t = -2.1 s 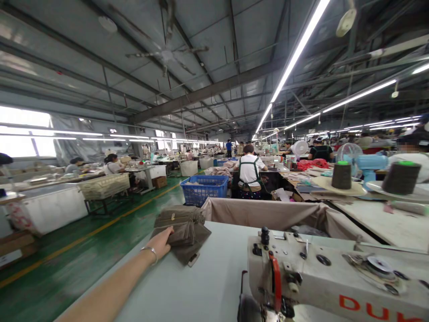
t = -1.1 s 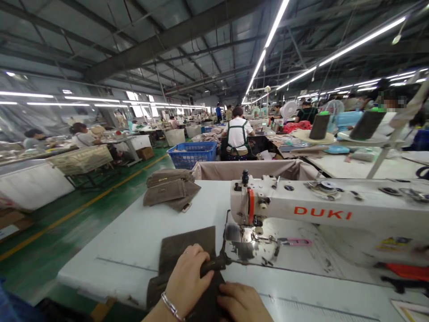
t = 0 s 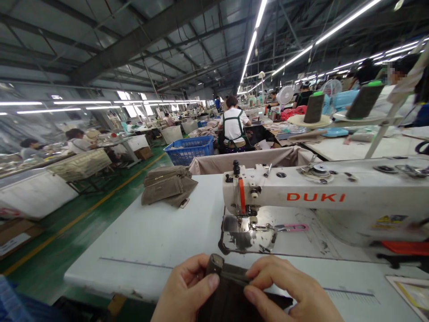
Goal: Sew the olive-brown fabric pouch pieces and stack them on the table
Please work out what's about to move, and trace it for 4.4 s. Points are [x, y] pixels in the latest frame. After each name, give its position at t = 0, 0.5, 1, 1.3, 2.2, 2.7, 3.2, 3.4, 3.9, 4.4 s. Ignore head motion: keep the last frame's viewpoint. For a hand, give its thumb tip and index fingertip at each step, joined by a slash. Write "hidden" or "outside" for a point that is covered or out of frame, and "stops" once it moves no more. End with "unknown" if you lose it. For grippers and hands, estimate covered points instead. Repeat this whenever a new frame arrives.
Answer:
olive-brown fabric pouch: [227, 293] [199, 285] [215, 237] [214, 233] [214, 232] [214, 232] [215, 230] [215, 231] [216, 230] [215, 222]
left hand: [220, 277]/[220, 271] [218, 262]/[218, 262] [236, 221]/[237, 218] [235, 233]/[244, 228] [234, 234]/[244, 230] [234, 233]/[244, 229] [238, 252]/[246, 243] [232, 248]/[245, 240] [236, 248]/[248, 243] [238, 242]/[246, 236]
right hand: [253, 289]/[256, 298] [220, 305]/[210, 292] [247, 244]/[240, 243] [247, 250]/[238, 244] [250, 254]/[241, 250] [249, 254]/[238, 250] [269, 232]/[264, 233] [272, 242]/[263, 239] [252, 258]/[244, 259] [250, 251]/[240, 250]

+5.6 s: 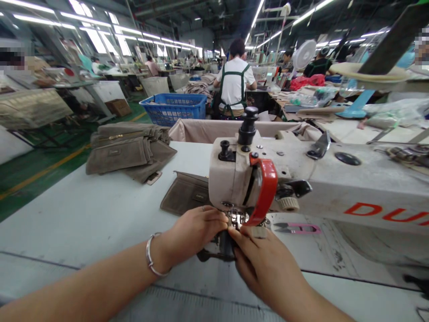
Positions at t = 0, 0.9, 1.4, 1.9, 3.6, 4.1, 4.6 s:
olive-brown fabric pouch: [194, 204] [200, 275] [198, 269] [198, 272] [199, 245] [203, 218] [202, 199]
left hand: [225, 228]/[229, 229] [224, 236]/[230, 236] [202, 239]/[201, 216] unknown
right hand: [241, 250]/[229, 231] [243, 253]/[228, 232] [244, 250]/[230, 233] [238, 255]/[227, 252] unknown

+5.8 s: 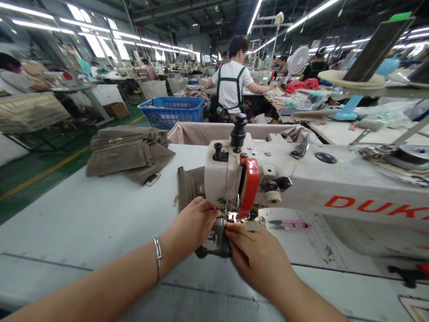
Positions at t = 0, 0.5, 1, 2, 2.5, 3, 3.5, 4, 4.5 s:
olive-brown fabric pouch: [196, 192] [184, 238] [185, 247] [186, 220] [187, 206] [189, 207] [188, 204] [190, 199] [190, 199]
left hand: [215, 217]/[221, 218] [219, 286]/[224, 250] [229, 281]/[232, 265] [221, 252]/[230, 245] [219, 233]/[226, 227] [223, 234]/[229, 234] [223, 226]/[228, 229] [222, 218]/[227, 221] [222, 219]/[227, 221]
right hand: [235, 242]/[225, 236] [239, 255]/[225, 251] [242, 254]/[230, 254] [243, 250]/[225, 238] [247, 237]/[239, 232] [237, 239]/[231, 237] [236, 235]/[228, 233] [238, 228]/[227, 222] [236, 227]/[228, 221]

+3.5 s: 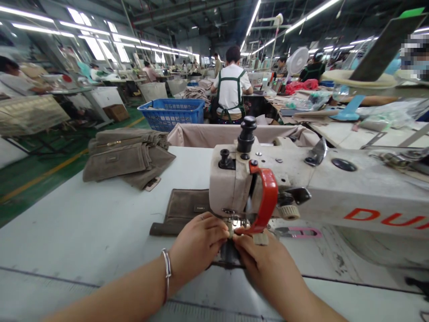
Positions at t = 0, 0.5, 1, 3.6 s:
olive-brown fabric pouch: [115, 163] [115, 163] [115, 163] [157, 255]
left hand: [228, 235]/[232, 238] [226, 226]/[232, 229] [226, 226]/[232, 228] [158, 259]/[169, 233]
right hand: [241, 244]/[233, 242] [243, 236]/[232, 229] [241, 235]/[232, 229] [223, 278]/[210, 267]

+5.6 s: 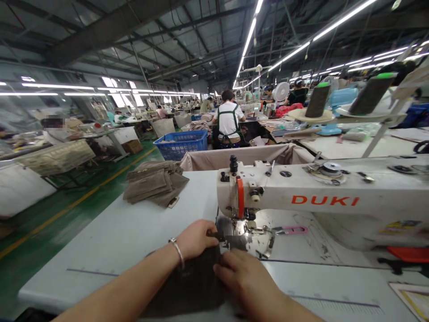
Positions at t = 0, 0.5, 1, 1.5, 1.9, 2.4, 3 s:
olive-brown fabric pouch: [191, 282] [198, 266] [204, 242] [202, 238] [202, 240] [203, 239] [203, 236]
left hand: [220, 245]/[217, 242] [224, 231]/[223, 233] [229, 217]/[233, 217] [227, 235]/[238, 234] [229, 237]/[239, 233] [230, 236]/[240, 233] [226, 260]/[238, 245]
right hand: [220, 277]/[215, 274] [228, 269]/[220, 258] [238, 255]/[231, 241] [237, 258]/[231, 243] [242, 259]/[232, 243] [245, 258]/[233, 243] [268, 244]/[258, 238]

